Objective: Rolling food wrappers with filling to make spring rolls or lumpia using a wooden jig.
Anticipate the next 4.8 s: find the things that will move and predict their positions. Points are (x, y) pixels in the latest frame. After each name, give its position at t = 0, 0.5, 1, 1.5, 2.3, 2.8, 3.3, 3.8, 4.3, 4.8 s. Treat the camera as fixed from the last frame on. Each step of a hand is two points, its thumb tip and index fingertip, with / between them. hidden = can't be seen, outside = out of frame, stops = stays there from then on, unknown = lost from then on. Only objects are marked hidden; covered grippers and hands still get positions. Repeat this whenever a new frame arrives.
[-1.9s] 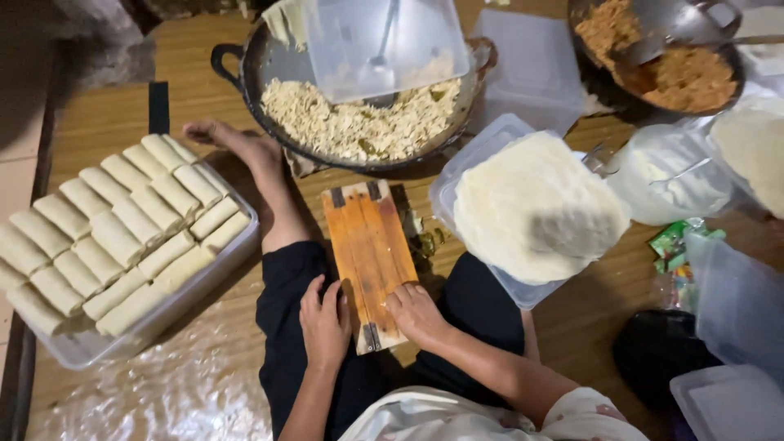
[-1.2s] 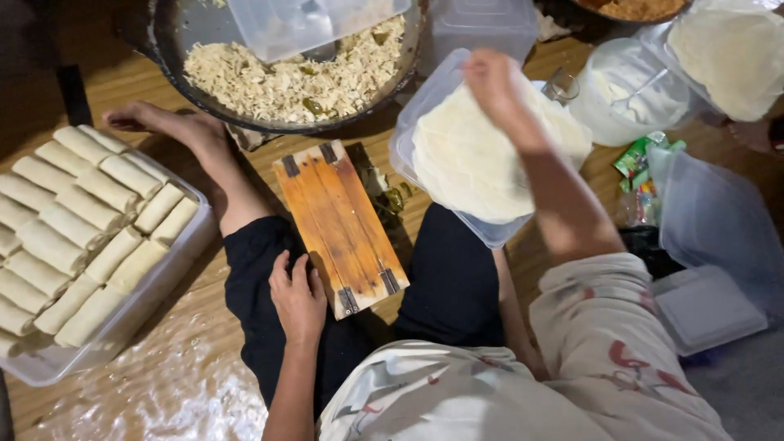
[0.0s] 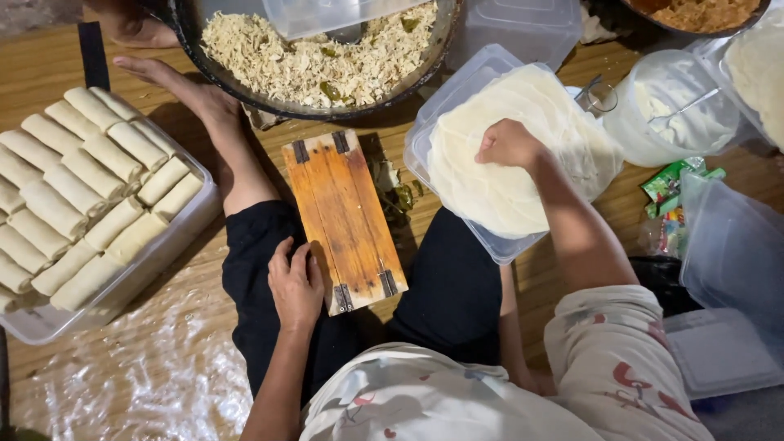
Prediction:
round pastry wrapper: (496, 159) (496, 172) (504, 156) (519, 147) (681, 163) (445, 183) (340, 256) (350, 285) (359, 290) (343, 264)
left hand: (313, 258)/(309, 245) (135, 180)/(126, 193) (286, 269)/(273, 249) (296, 276)/(289, 262) (343, 265)/(342, 251) (425, 231)/(433, 226) (341, 232)/(338, 235) (351, 265)/(353, 271) (352, 271)/(359, 273) (315, 269)/(318, 251)
right hand: (480, 158)/(484, 155) (482, 172)/(488, 169) (514, 153)/(504, 141) (511, 131)/(524, 128) (679, 121)/(699, 118) (451, 148)/(462, 140) (351, 342)/(326, 304) (378, 252)/(371, 234) (394, 202)/(354, 248) (367, 255)/(374, 244)

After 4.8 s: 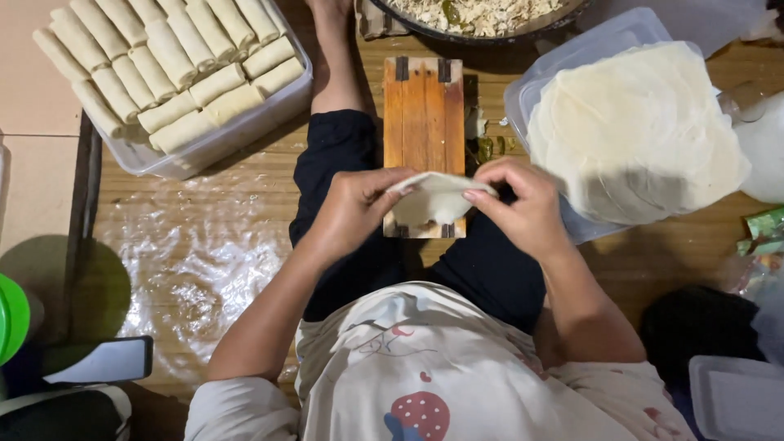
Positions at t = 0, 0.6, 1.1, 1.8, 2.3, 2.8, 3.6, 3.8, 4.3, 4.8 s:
round pastry wrapper: (436, 198) (426, 157) (415, 97) (434, 97) (414, 126) (407, 132) (402, 140) (402, 140) (403, 128) (403, 128)
left hand: (408, 194)/(417, 176) (401, 158)/(405, 150) (387, 128)/(403, 119) (395, 106)/(413, 92) (394, 171)/(399, 146) (370, 136)/(368, 123) (390, 113)/(380, 104) (389, 113)/(381, 105) (369, 105)/(364, 97) (345, 91)/(345, 87)
right hand: (462, 197)/(474, 188) (470, 163)/(460, 148) (452, 140)/(438, 129) (478, 104)/(468, 91) (448, 169)/(435, 157) (448, 184)/(442, 156) (409, 115)/(406, 97) (412, 113)/(408, 97) (451, 35)/(450, 23) outside

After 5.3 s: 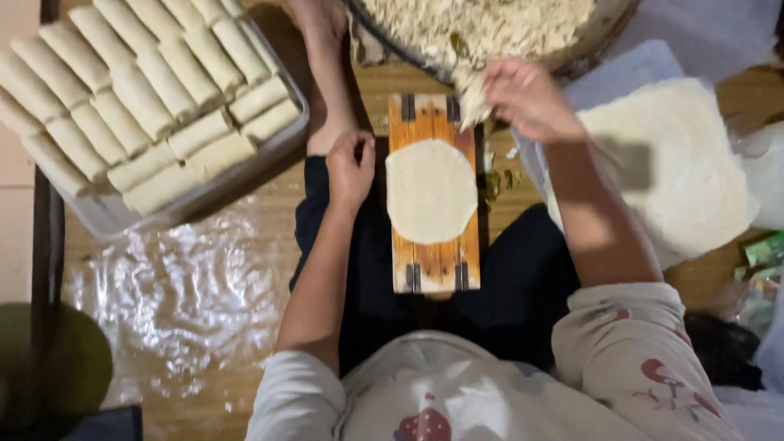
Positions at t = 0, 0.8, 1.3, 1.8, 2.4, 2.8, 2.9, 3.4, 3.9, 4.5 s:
portion of shredded filling: (472, 98) (430, 218) (430, 215) (432, 214) (430, 210) (427, 211) (429, 211) (434, 206) (437, 215) (427, 217)
left hand: (368, 144)/(370, 140) (434, 220)/(429, 204) (417, 220)/(421, 205) (414, 222)/(418, 207) (426, 225)/(425, 216) (433, 226)/(432, 219) (434, 228)/(434, 215) (434, 223)/(432, 221) (426, 243)/(418, 201) (416, 232)/(415, 207)
right hand: (486, 94)/(482, 77) (441, 216)/(432, 209) (437, 222)/(435, 210) (435, 228)/(433, 208) (436, 228)/(443, 220) (437, 227)/(444, 222) (438, 223)/(447, 220) (453, 235)/(461, 234) (458, 191)/(454, 157) (431, 227)/(425, 211)

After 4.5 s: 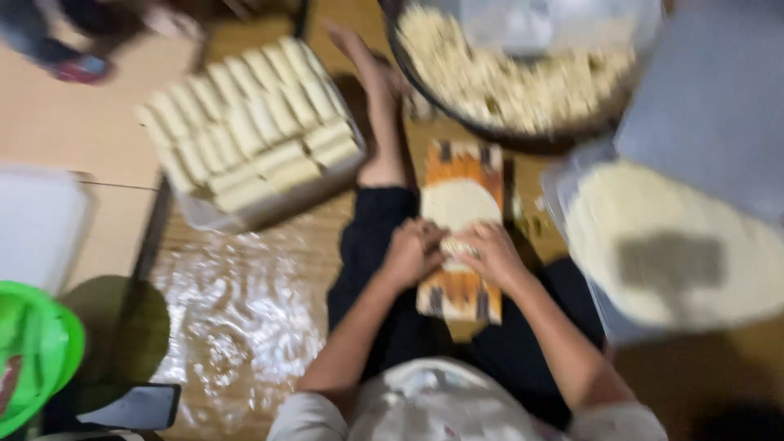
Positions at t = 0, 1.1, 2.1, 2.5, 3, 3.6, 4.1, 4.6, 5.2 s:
round pastry wrapper: (461, 218) (461, 218) (461, 218) (461, 218) (461, 218) (461, 218) (461, 218) (461, 218) (461, 201)
portion of shredded filling: (456, 245) (463, 229) (463, 229) (463, 229) (463, 229) (473, 214) (464, 216) (461, 224) (461, 224)
left hand: (444, 258)/(447, 236) (315, 299)/(291, 276) (315, 298)/(282, 279) (334, 262)/(323, 243) (430, 233)/(433, 223) (466, 226)/(465, 203) (466, 224)/(459, 204) (444, 218)/(430, 224) (451, 248)/(451, 251)
right hand: (459, 257)/(455, 241) (229, 21)/(259, 46) (216, 144)/(210, 139) (480, 251)/(476, 240) (485, 248)/(490, 231) (473, 238)/(484, 211) (474, 219)/(476, 200) (488, 227)/(489, 216) (479, 243)/(478, 235)

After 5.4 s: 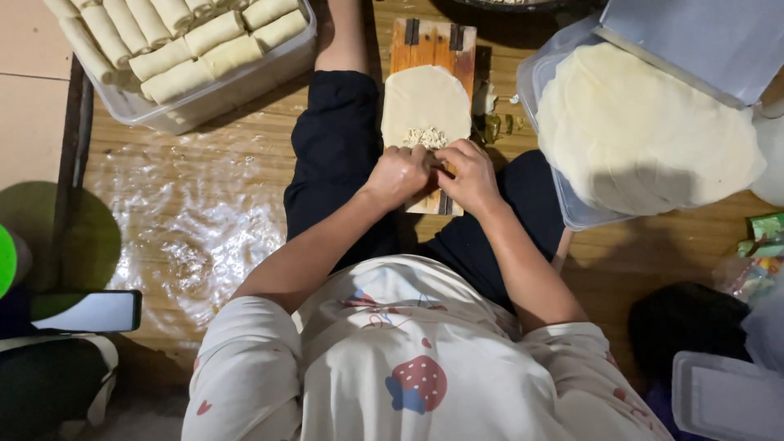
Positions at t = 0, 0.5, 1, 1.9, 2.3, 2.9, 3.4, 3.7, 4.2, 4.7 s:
round pastry wrapper: (426, 110) (423, 102) (420, 93) (420, 95) (417, 97) (401, 91) (401, 92) (406, 89) (415, 98) (414, 97)
hinged wooden rolling jig: (428, 116) (428, 116) (428, 116) (428, 116) (419, 107) (411, 107) stops
portion of shredded filling: (425, 137) (421, 131) (420, 119) hidden hidden hidden hidden hidden hidden hidden
left hand: (417, 161)/(418, 161) (412, 150)/(407, 134) (404, 118)/(401, 118) (436, 163)/(432, 122) (435, 153)/(434, 126) (413, 150)/(422, 119) (422, 144)/(415, 113) (426, 118)/(414, 115) (420, 114)/(409, 121) (416, 112)/(413, 115)
right hand: (434, 170)/(437, 157) (433, 145)/(433, 142) (435, 128)/(434, 118) (436, 129)/(435, 124) (437, 179)/(447, 162) (418, 184)/(444, 153) (432, 185)/(449, 152) (425, 184)/(443, 157) (434, 152)/(433, 135) (439, 102)/(443, 94)

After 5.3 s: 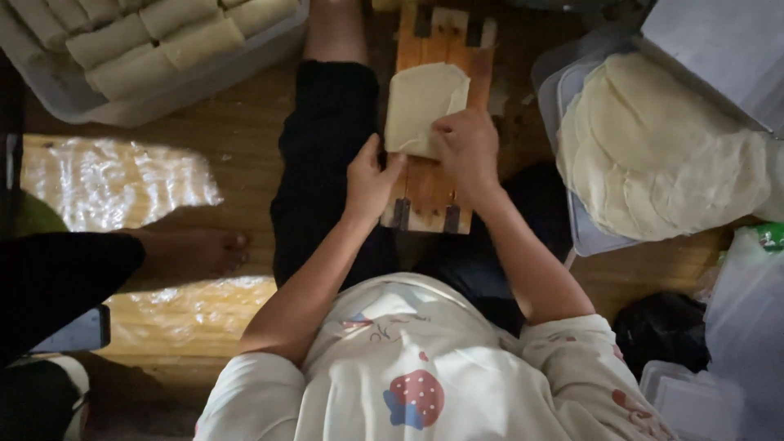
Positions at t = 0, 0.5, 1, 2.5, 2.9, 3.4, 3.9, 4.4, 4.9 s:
round pastry wrapper: (424, 110) (420, 100) (418, 108) (427, 112) (425, 112) (429, 113) (440, 114) (448, 114) (449, 118)
left hand: (406, 151)/(374, 134) (390, 145)/(387, 141) (421, 141)/(420, 140) (431, 160)/(425, 142) (428, 166)/(426, 142) (441, 163)/(437, 135) (444, 164)/(441, 134) (436, 175)/(436, 155) (431, 165)/(434, 149)
right hand: (438, 131)/(437, 125) (406, 144)/(411, 142) (405, 103)/(419, 68) (429, 91)/(435, 73) (431, 94)/(438, 79) (436, 77)/(437, 81) (491, 127)/(491, 126) (451, 173)/(456, 153) (464, 163)/(460, 156)

